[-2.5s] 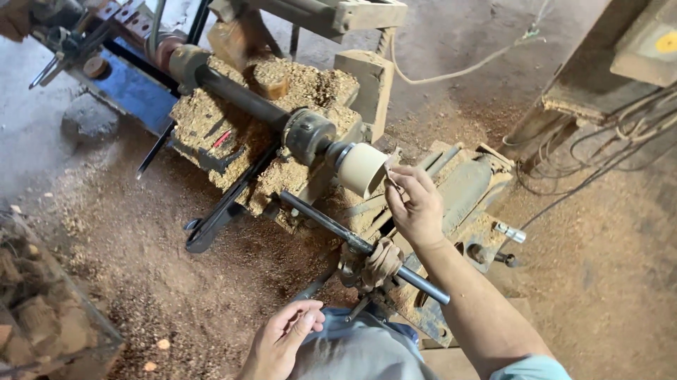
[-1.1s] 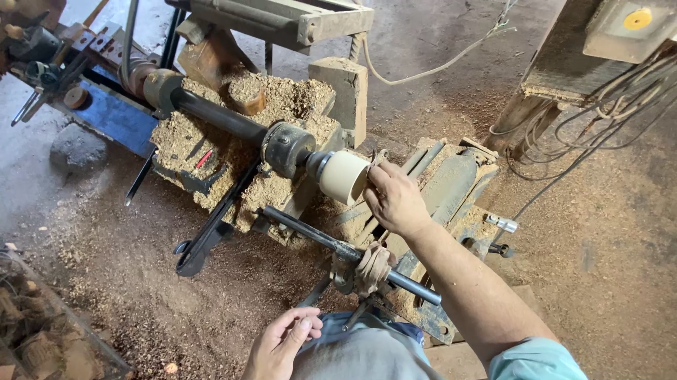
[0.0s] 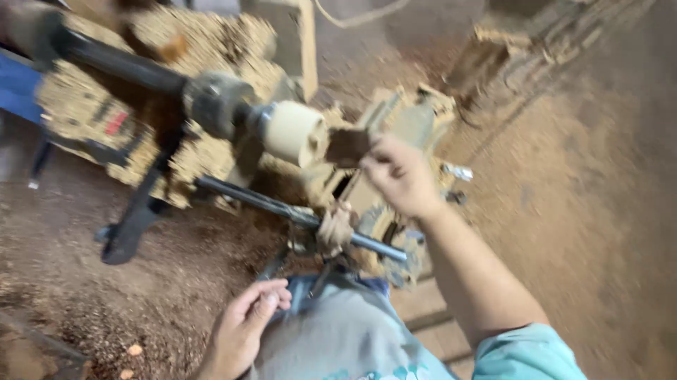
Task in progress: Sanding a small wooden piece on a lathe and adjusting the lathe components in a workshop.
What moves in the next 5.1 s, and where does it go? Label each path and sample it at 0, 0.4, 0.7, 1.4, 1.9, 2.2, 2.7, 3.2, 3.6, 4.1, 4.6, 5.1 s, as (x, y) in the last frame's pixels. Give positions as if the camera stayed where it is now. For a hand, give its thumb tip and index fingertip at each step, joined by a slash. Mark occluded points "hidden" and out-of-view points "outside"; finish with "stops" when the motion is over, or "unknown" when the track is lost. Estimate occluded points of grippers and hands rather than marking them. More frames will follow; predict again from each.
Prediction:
piece of sandpaper: (347, 147) (412, 245) (400, 266) (394, 260) stops
small gray wax lump: (430, 199) (430, 199) (430, 199) (420, 195) (409, 141) (316, 99) (260, 107) (254, 105) (242, 108) (244, 108) (225, 120) (228, 123)
left hand: (274, 296)/(285, 287) (277, 295)/(292, 287) (260, 305)/(277, 296) (233, 303)/(249, 292) (248, 291)/(265, 280) (245, 295)/(260, 280) (225, 297)/(241, 283) (224, 296)/(240, 284) (230, 298)/(244, 283) (239, 297)/(252, 282) (244, 304)/(257, 290) (246, 306)/(258, 292)
right hand: (364, 160)/(375, 168) (423, 255)/(417, 246) (410, 262)/(417, 254) (425, 207)/(428, 183) (407, 148)/(414, 129) (325, 112)/(318, 86) (267, 115)/(256, 87) (264, 111)/(249, 96) (253, 112)/(236, 98) (256, 112)/(236, 94) (227, 116)/(210, 103) (234, 116)/(210, 114)

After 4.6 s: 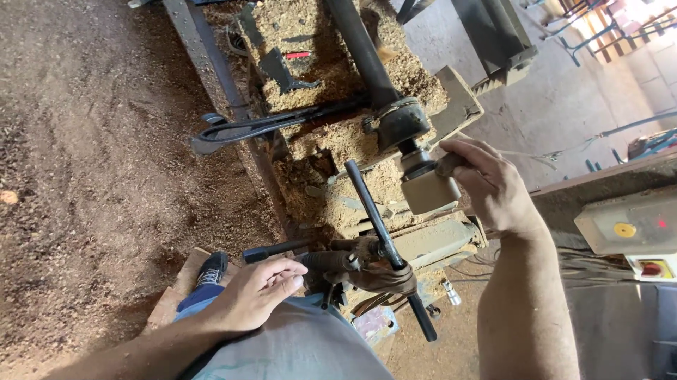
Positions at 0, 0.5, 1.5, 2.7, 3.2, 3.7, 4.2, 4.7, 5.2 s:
small gray wax lump: (451, 165) (449, 168) (479, 197) (445, 243) (423, 207) (428, 197) (416, 181) (412, 164) (408, 167)
left hand: (299, 280)/(306, 274) (300, 283)/(307, 277) (318, 285)/(323, 279) (368, 265)/(377, 249) (406, 224)/(426, 195) (412, 210)/(423, 190) (392, 191)/(413, 172) (399, 176)/(409, 158) (390, 171)/(403, 160)
right hand: (460, 167)/(444, 143) (461, 169)/(436, 148) (480, 207)/(475, 186) (428, 248)/(455, 244) (406, 234)/(431, 216) (398, 236)/(438, 204) (372, 231)/(427, 182) (361, 213)/(417, 163) (355, 215)/(406, 165)

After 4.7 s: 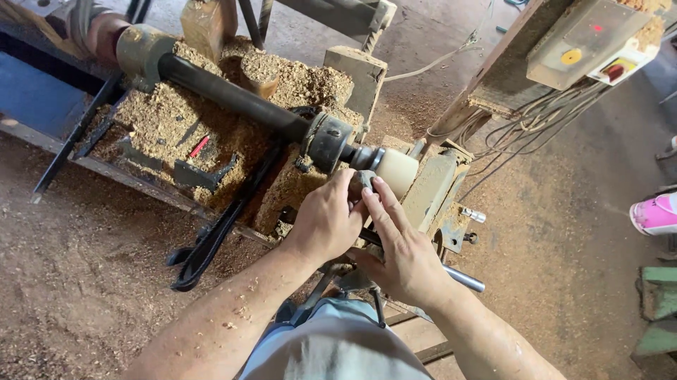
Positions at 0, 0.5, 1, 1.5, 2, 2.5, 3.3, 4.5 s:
small gray wax lump: (362, 184) (360, 187) (386, 198) (399, 208) (409, 216) (416, 208) (414, 207) (378, 192)
left hand: (360, 198)/(356, 175) (350, 198)/(353, 178) (370, 210)/(381, 181) (381, 218)/(392, 192) (405, 227)/(403, 205) (402, 224)/(404, 216) (403, 225)/(400, 208) (382, 208)/(372, 178)
right hand: (353, 256)/(364, 189) (349, 260)/(358, 195) (375, 261)/(383, 207) (390, 265)/(400, 216) (419, 240)/(429, 205) (421, 216)/(421, 196) (413, 215)/(419, 198) (379, 257)/(396, 191)

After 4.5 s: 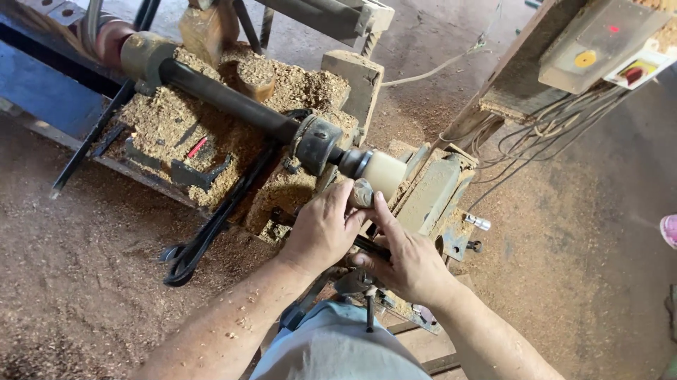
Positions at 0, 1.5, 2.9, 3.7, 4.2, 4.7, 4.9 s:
small gray wax lump: (361, 194) (380, 208) (455, 239) hidden hidden hidden hidden
tan cloth strip: (396, 266) (396, 266) (396, 266) (405, 264) (384, 242) (387, 185) (385, 188)
left hand: (366, 211)/(356, 180) (372, 222)/(375, 196) (399, 235)/(398, 219) (397, 301)/(393, 275) (361, 263)/(370, 247) (367, 212)/(374, 208) (369, 205)/(378, 200)
right hand: (359, 260)/(377, 194) (384, 242)/(394, 196) (455, 238)/(467, 236) (407, 279)/(402, 263) (393, 248)/(394, 232) (388, 165)/(403, 162) (381, 150)/(398, 150)

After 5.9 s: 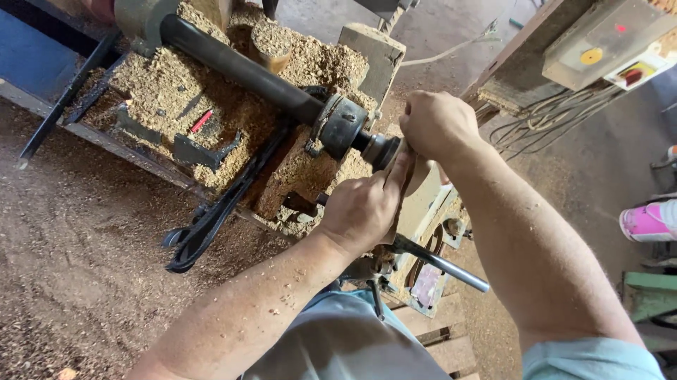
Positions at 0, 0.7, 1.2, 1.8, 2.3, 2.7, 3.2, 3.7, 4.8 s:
tan cloth strip: (405, 177) (395, 172) (411, 180) (412, 181) (396, 183) (405, 180) (418, 189) (418, 189) (410, 185)
left hand: (388, 192)/(402, 157) (385, 197)/(388, 154) (392, 191)/(404, 179) (395, 194)/(412, 168) (383, 187)/(390, 152) (385, 186)/(402, 157) (405, 196)/(416, 187) (404, 195)/(416, 188) (380, 189)/(404, 157)
right hand: (405, 122)/(413, 129) (398, 118)/(406, 122) (411, 125)/(422, 131) (416, 126)/(425, 131) (401, 118)/(409, 127) (403, 123)/(415, 129) (420, 132)/(428, 139) (420, 133)/(428, 139) (408, 111)/(414, 129)

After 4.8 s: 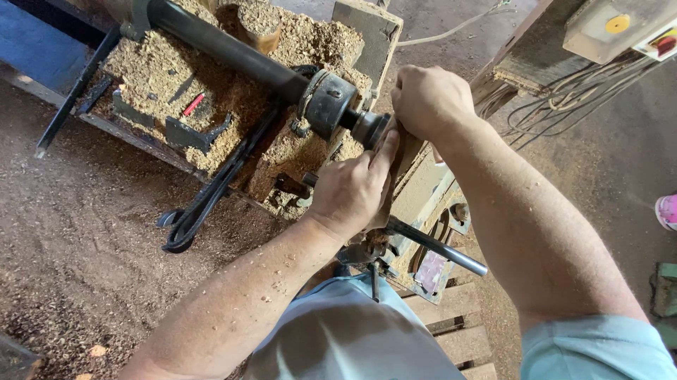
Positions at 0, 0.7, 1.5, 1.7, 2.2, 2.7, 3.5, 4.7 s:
tan cloth strip: (401, 164) (408, 165) (426, 154) (424, 154) (411, 177) (418, 177) (413, 169) (414, 171)
left hand: (371, 168)/(392, 133) (388, 170)/(408, 148) (411, 182)/(431, 164) (408, 177)/(429, 158) (406, 172)/(418, 161) (409, 182)/(410, 181) (403, 182)/(404, 181) (400, 181)/(408, 178)
right hand: (399, 84)/(407, 104) (411, 97)/(421, 114) (444, 93)/(430, 101) (440, 96)/(431, 105) (407, 187)/(407, 194) (414, 177)/(420, 186) (413, 176)/(418, 183) (416, 176)/(419, 180)

